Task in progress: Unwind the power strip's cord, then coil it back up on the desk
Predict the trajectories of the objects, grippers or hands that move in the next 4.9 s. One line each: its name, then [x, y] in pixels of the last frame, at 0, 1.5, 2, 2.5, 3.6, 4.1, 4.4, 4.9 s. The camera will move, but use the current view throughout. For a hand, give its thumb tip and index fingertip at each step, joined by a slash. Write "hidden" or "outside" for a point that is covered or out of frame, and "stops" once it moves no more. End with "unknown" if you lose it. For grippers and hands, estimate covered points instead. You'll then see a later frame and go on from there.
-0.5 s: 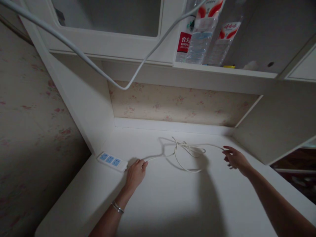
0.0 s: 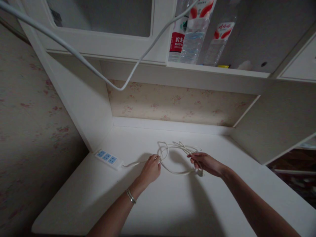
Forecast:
white power strip with blue sockets and cord: [109, 159] [99, 161] [105, 163] [111, 163] stops
left hand: [159, 164]/[162, 158] [149, 143]/[149, 153] [157, 146]/[158, 152] [169, 162]/[169, 167] [143, 165]/[144, 158] [142, 169]/[144, 161] stops

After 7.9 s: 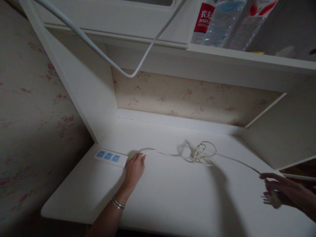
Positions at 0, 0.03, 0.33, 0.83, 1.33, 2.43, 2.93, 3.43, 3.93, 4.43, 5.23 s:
left hand: [144, 156]/[144, 157] [144, 156]/[144, 157] [144, 156]/[143, 157] [144, 157]/[145, 156] [143, 156]/[147, 155] [149, 159]/[150, 160] [148, 158]/[148, 159] [149, 158]/[149, 160] [147, 158]/[149, 156] [144, 158]/[148, 153] [146, 157]/[143, 149]

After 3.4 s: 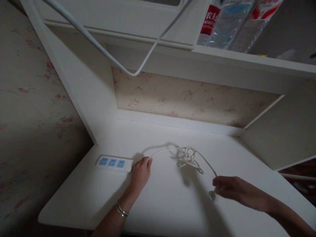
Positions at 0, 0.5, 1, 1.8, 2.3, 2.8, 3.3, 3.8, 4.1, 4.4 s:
left hand: [151, 160]/[150, 161] [148, 160]/[150, 158] [145, 160]/[150, 155] [147, 159]/[144, 151] [145, 158]/[144, 151] [147, 159]/[150, 158] [146, 159]/[149, 157] [153, 162]/[153, 167] [153, 164]/[153, 167] [154, 164]/[154, 162]
right hand: [220, 190]/[215, 188] [171, 182]/[176, 191] [147, 157]/[147, 164] [148, 159]/[145, 164] [156, 160]/[152, 150] [150, 162]/[146, 155] [155, 153]/[157, 153] [193, 144]/[194, 146] [195, 158]/[192, 155] [179, 205]/[178, 200]

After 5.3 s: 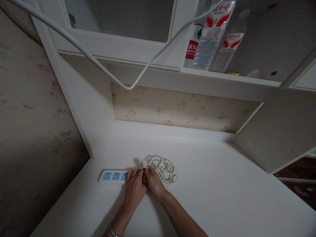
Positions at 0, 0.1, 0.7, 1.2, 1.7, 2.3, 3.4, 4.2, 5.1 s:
white power strip with blue sockets and cord: [116, 176] [117, 176] [118, 175] [118, 174] [118, 177] [118, 176] [125, 171] [127, 170] [134, 178]
left hand: [142, 178]/[147, 172] [142, 178]/[146, 171] [145, 173]/[145, 166] [147, 173]/[145, 166] [147, 173]/[143, 167] [145, 169]/[143, 164] [145, 171]/[145, 164] [154, 172]/[155, 161] [129, 188]/[129, 175]
right hand: [145, 166]/[143, 170] [145, 168]/[143, 166] [151, 175]/[144, 172] [153, 172]/[153, 169] [151, 174]/[145, 171] [149, 166]/[143, 167] [152, 175]/[146, 169] [162, 164]/[158, 157] [160, 155]/[157, 149]

